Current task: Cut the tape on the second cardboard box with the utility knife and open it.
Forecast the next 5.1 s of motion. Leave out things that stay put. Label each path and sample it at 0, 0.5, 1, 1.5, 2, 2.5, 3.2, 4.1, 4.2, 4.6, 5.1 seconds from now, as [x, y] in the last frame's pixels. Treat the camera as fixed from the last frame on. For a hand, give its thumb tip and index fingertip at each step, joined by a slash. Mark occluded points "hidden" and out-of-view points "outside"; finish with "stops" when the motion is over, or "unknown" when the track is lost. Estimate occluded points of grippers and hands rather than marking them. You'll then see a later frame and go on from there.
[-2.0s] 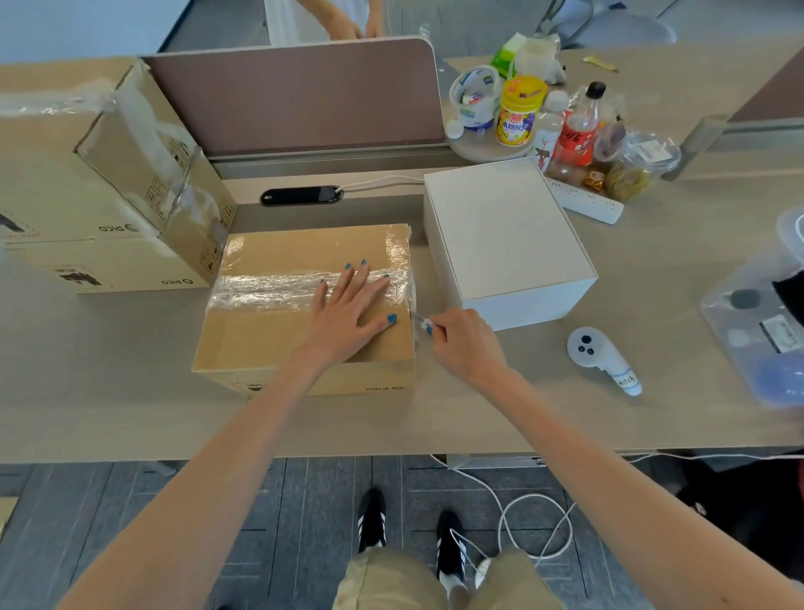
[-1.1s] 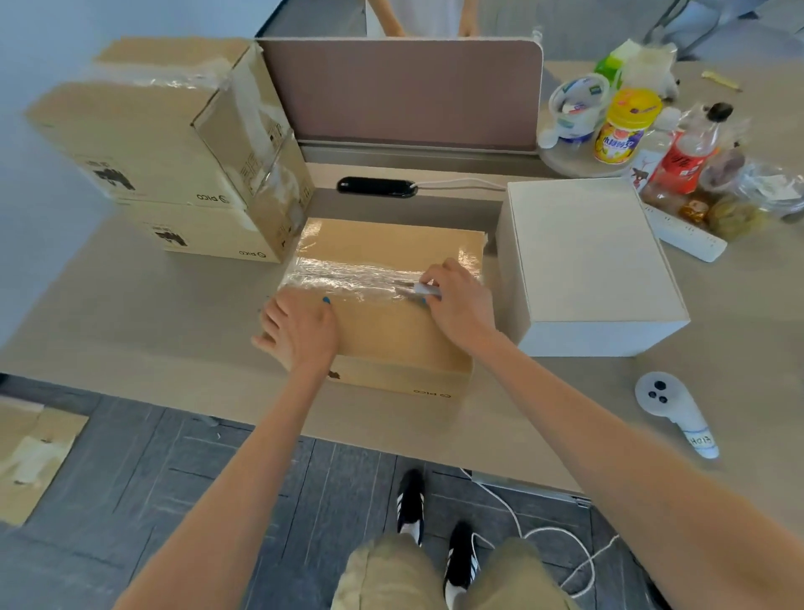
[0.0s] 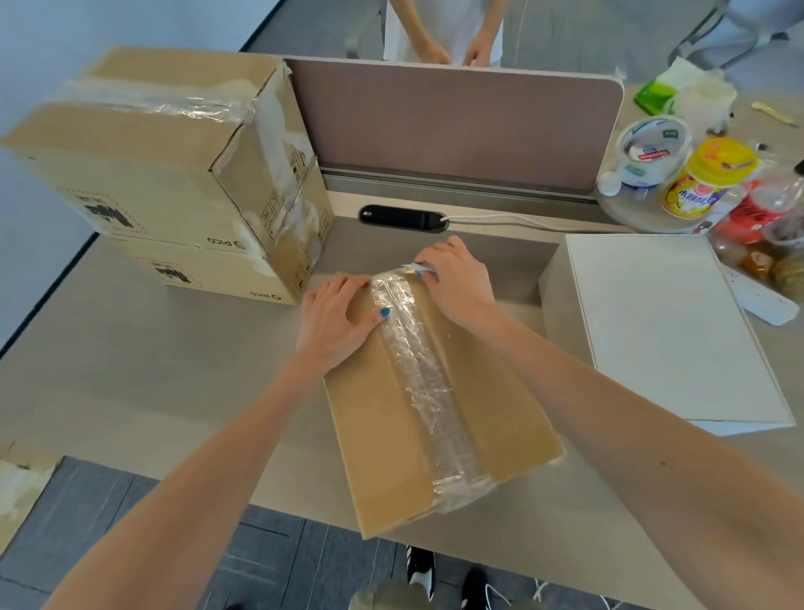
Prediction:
brown cardboard box: [430, 392] [387, 391] [384, 392] [381, 394] [378, 391] [380, 389] [381, 388] [427, 350] stops
white utility knife: [423, 269] [433, 273] [427, 263] [425, 266] [430, 266] [442, 268] [450, 257] [430, 246] [427, 246] [418, 246] hidden
left hand: [383, 308]/[369, 282] [394, 304]/[394, 271] [386, 280]/[387, 273] [385, 278]/[386, 271] [382, 275]/[383, 271] [381, 277]/[386, 272] [384, 274]/[388, 270] [397, 237]/[395, 239] [397, 241]/[395, 240] [391, 249]/[392, 242] [383, 272]/[395, 250]
right hand: [429, 265]/[418, 261] [441, 271]/[434, 271] [446, 251]/[431, 257] [438, 255]/[423, 263] [443, 251]/[432, 263] [454, 253]/[442, 261] [466, 258]/[462, 258] [447, 251]/[445, 267] [445, 250]/[442, 266] [436, 254]/[431, 259] [423, 263]/[424, 259]

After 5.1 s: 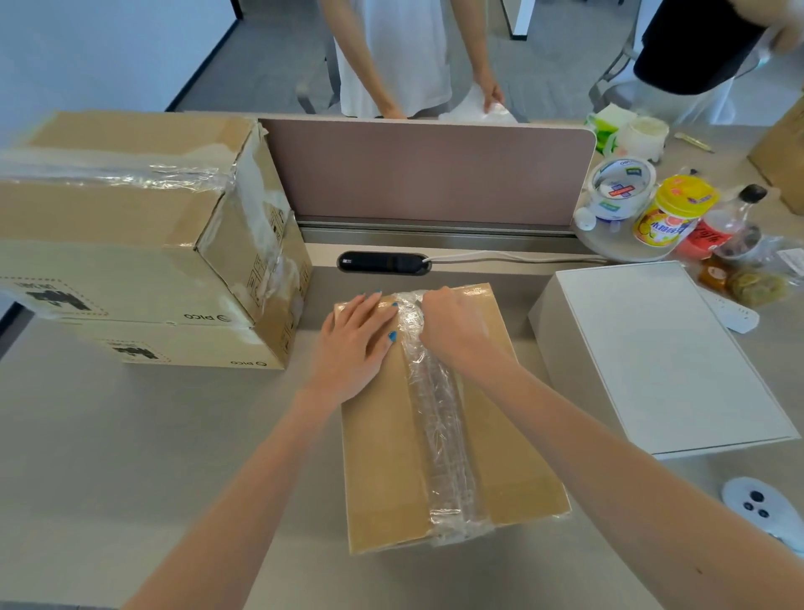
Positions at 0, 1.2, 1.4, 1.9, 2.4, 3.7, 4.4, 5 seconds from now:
brown cardboard box: [442, 411] [437, 406] [437, 410] [447, 439] [445, 442] stops
white utility knife: hidden [454, 446] [459, 462] [470, 512] [484, 583] [542, 601] outside outside
left hand: [389, 333]/[395, 305] [397, 342]/[391, 305] [400, 389]/[399, 347] [430, 546]/[414, 461] [423, 538]/[408, 462] [414, 553]/[428, 504] [416, 553]/[427, 504] [419, 519]/[407, 463]
right hand: [432, 320]/[431, 315] [467, 453]/[463, 446] [472, 469]/[473, 478] [485, 513]/[485, 521] [498, 580]/[509, 593] [538, 597]/[547, 593] outside/[557, 602] [512, 524]/[533, 491]

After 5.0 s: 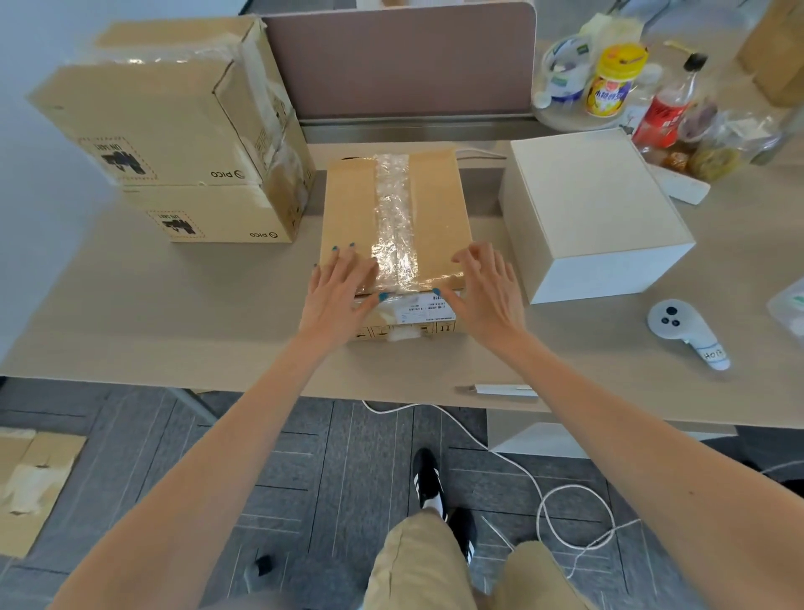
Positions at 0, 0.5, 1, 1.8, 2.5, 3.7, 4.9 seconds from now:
brown cardboard box: [397, 241] [397, 242] [391, 239] [375, 238] [399, 242] [377, 229] [366, 221]
left hand: [377, 291]/[371, 258] [377, 288]/[363, 260] [309, 252]/[296, 215] [342, 271]/[310, 257] [341, 272]/[319, 261] [307, 252]/[300, 228] [306, 198]/[311, 220]
right hand: [442, 287]/[459, 265] [423, 290]/[427, 252] [414, 273]/[428, 260] [399, 250]/[426, 229] [479, 239]/[482, 200] [428, 263]/[443, 221] [388, 193]/[396, 215]

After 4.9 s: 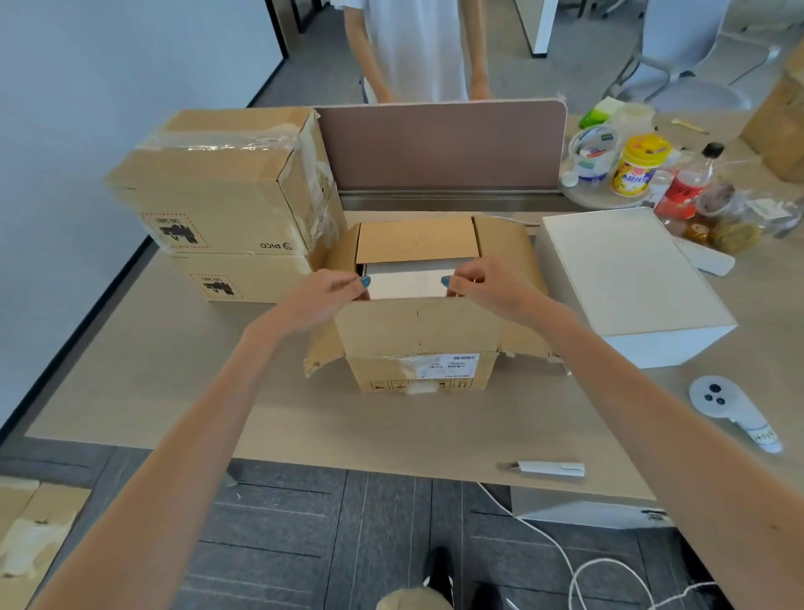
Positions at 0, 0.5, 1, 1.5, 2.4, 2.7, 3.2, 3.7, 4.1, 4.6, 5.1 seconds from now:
brown cardboard box: [418, 302] [421, 316] [423, 308] [425, 317] [425, 314] [422, 298] [427, 284] [431, 307] [431, 315] [423, 309] [423, 309]
left hand: [366, 283]/[367, 301] [374, 378]/[383, 319] [387, 373]/[385, 318] [386, 381]/[386, 330] [391, 261]/[397, 243] [389, 215]/[394, 214] [391, 201]/[381, 154] [394, 231]/[391, 218] [397, 232]/[390, 233] [395, 242]/[391, 220] [398, 300]/[390, 272]
right hand: [444, 280]/[450, 300] [449, 372]/[444, 311] [453, 373]/[453, 319] [448, 373]/[446, 325] [433, 260]/[432, 229] [435, 212]/[433, 214] [446, 203]/[439, 157] [439, 228]/[442, 212] [437, 228]/[447, 230] [445, 239]/[454, 215] [446, 298]/[467, 269]

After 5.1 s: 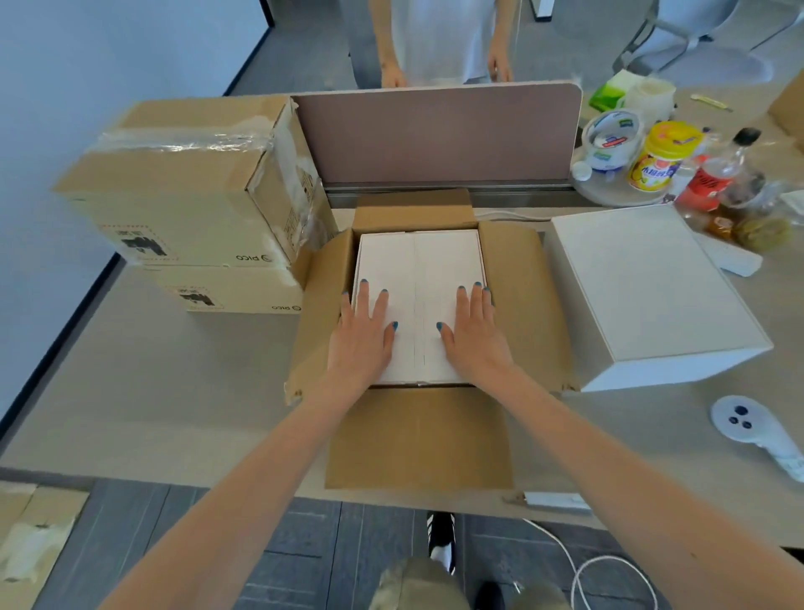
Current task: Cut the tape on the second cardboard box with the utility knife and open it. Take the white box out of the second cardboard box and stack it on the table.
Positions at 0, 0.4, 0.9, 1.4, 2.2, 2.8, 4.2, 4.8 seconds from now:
white box: [418, 304] [418, 304] [418, 304] [412, 305] [412, 300] [411, 282] [757, 245] [755, 260]
left hand: [391, 322]/[381, 289] [384, 364]/[373, 330] [372, 342]/[361, 314] [397, 336]/[363, 307] [398, 331]/[372, 301] [391, 301]/[371, 273] [751, 246]/[704, 219] [706, 302]/[632, 254]
right hand: [445, 320]/[468, 285] [438, 347]/[480, 315] [452, 326]/[477, 310] [455, 331]/[484, 307] [429, 345]/[465, 298] [429, 316]/[458, 275] [790, 270]/outside outside

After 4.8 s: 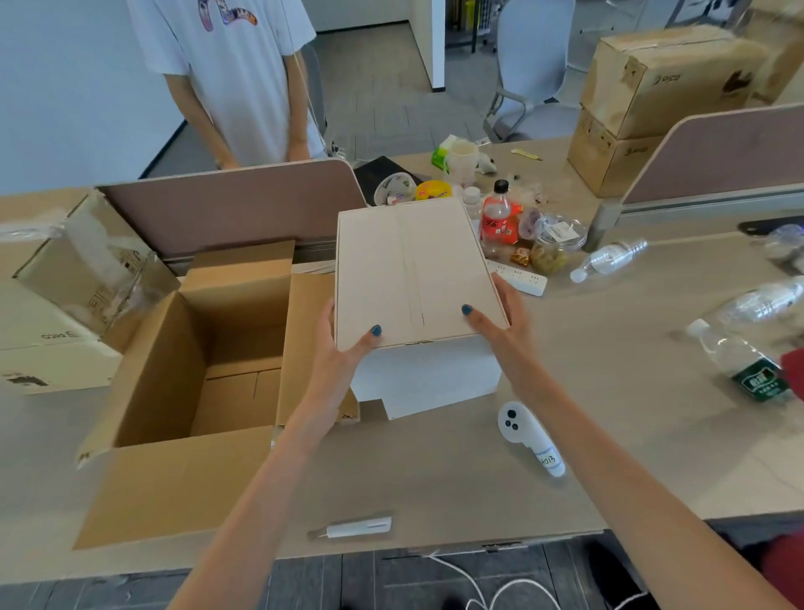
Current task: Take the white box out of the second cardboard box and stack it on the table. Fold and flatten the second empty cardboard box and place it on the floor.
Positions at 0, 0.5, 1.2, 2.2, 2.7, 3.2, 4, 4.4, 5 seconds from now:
brown cardboard box: [214, 375] [214, 375] [214, 375] [214, 375] [214, 375] [214, 377] [209, 335] [222, 327] [220, 362]
white box: [417, 292] [422, 280] [422, 281] [425, 280] stops
left hand: [383, 330]/[341, 296] [394, 310]/[357, 288] [394, 388]/[384, 381] [374, 392]/[365, 376] [306, 423]/[302, 400] [286, 410]/[268, 379] [90, 393]/[87, 353] [91, 402]/[103, 372] [116, 449]/[129, 433]
right hand: [460, 309]/[482, 275] [476, 284]/[486, 254] [475, 369]/[484, 342] [476, 386]/[498, 352] [441, 430]/[440, 398] [417, 433]/[415, 410] [312, 405]/[332, 406] [272, 388]/[294, 378] [239, 397]/[266, 373]

